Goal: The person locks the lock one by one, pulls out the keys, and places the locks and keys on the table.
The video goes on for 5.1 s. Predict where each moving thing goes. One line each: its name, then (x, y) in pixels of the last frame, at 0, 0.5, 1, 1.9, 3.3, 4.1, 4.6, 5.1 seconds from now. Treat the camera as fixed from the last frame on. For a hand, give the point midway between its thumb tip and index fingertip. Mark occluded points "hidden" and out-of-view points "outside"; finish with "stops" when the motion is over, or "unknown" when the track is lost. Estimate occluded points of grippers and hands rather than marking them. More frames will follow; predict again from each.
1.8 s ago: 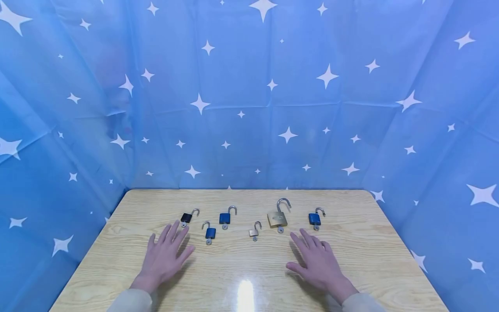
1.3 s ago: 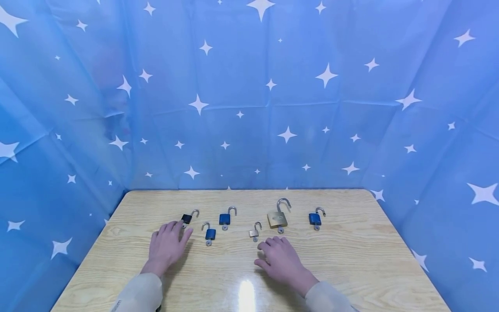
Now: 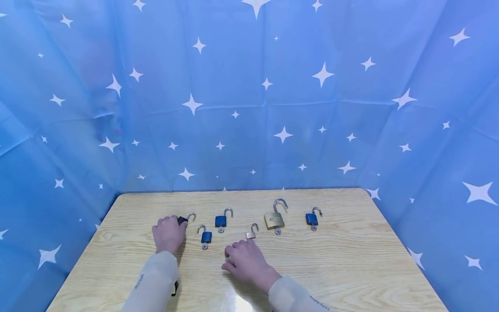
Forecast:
black padlock: (183, 220) (185, 220) (203, 223) (239, 243) (246, 243) (242, 243) stops
left hand: (187, 222) (189, 221) (207, 224) (243, 244) (252, 244) (250, 242) (245, 240) (246, 240)
right hand: (230, 262) (233, 264) (241, 253) (254, 232) (250, 235) (258, 235) (246, 254) (247, 251)

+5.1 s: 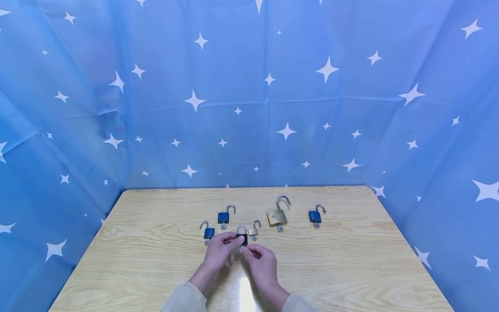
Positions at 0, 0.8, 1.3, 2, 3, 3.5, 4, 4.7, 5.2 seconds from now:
black padlock: (242, 238) (243, 240) (242, 240) (235, 239) (229, 249) stops
small silver key: (242, 250) (243, 251) (241, 254) (238, 262) (235, 272) (231, 275) (228, 274) stops
left hand: (248, 237) (249, 239) (247, 239) (241, 239) (236, 250) (234, 251) (234, 250) (223, 244) (219, 244)
right hand: (249, 248) (248, 251) (247, 255) (245, 267) (242, 277) (239, 280) (235, 278) stops

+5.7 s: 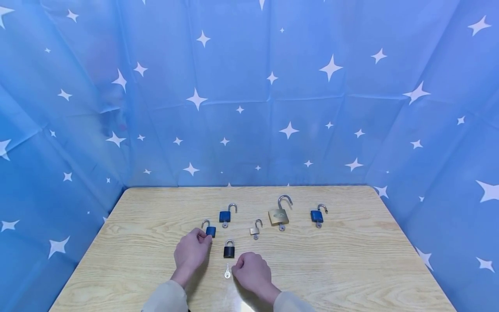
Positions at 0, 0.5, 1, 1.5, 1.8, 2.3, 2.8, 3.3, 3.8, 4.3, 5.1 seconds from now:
small blue padlock: (211, 231) (211, 231) (211, 231) (211, 231) (211, 231) (213, 231) (236, 234) (250, 242) (252, 242) stops
small silver key: hidden hidden hidden hidden hidden (211, 243) hidden hidden hidden (254, 256) (255, 254)
left hand: (215, 238) (213, 232) (215, 236) (216, 236) (218, 238) (220, 234) (243, 238) (258, 246) (259, 244) (262, 244) (263, 241)
right hand: (242, 272) (255, 256) (265, 252) (266, 254) (266, 255) (262, 255) (260, 235) (256, 227) (260, 229) (262, 230) (263, 232)

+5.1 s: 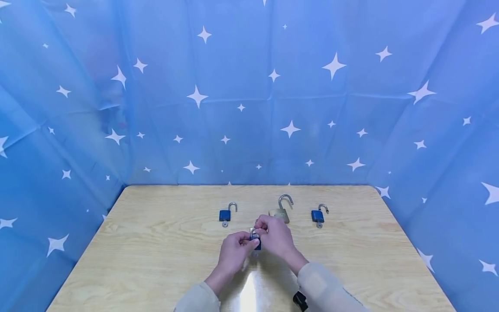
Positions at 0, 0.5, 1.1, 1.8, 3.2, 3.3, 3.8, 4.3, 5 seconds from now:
small blue padlock: (256, 242) (255, 243) (251, 240) (252, 238) (247, 237) (246, 237) (242, 238) (246, 244) (247, 248)
small silver key: (255, 254) (255, 254) (252, 252) (252, 250) (249, 258) (249, 259) (250, 263) (251, 270) (251, 272)
left hand: (264, 241) (263, 241) (259, 240) (259, 238) (254, 237) (253, 236) (249, 239) (252, 249) (253, 249)
right hand: (263, 232) (262, 232) (268, 242) (259, 249) (256, 261) (255, 262) (257, 267) (258, 275) (258, 275)

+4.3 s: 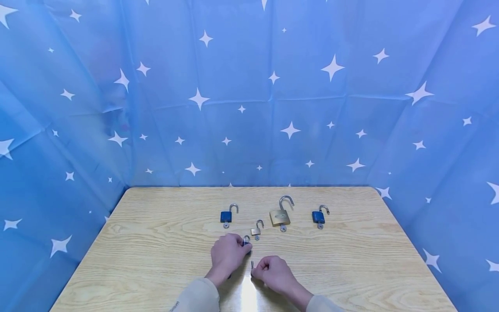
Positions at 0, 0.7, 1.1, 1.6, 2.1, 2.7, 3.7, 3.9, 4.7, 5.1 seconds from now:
left hand: (253, 249) (254, 249) (252, 251) (238, 238) (232, 240) (238, 236) (264, 233) (265, 233) (269, 229) (268, 237)
right hand: (260, 275) (260, 275) (258, 276) (255, 275) (254, 273) (260, 268) (276, 251) (277, 251) (281, 244) (276, 228)

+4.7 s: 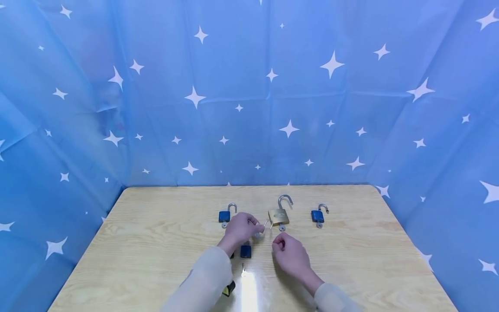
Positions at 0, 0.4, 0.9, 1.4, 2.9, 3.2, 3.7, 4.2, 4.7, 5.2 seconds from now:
small brass padlock with key: (262, 228) (260, 238) (258, 243) (261, 244) (263, 243) stops
left hand: (267, 229) (266, 238) (265, 243) (270, 247) (273, 247) (274, 245) (273, 247) (274, 249) (274, 248) (271, 245)
right hand: (280, 244) (274, 229) (268, 234) (266, 235) (273, 235) (273, 235) (274, 239) (275, 243) (272, 238) (273, 230)

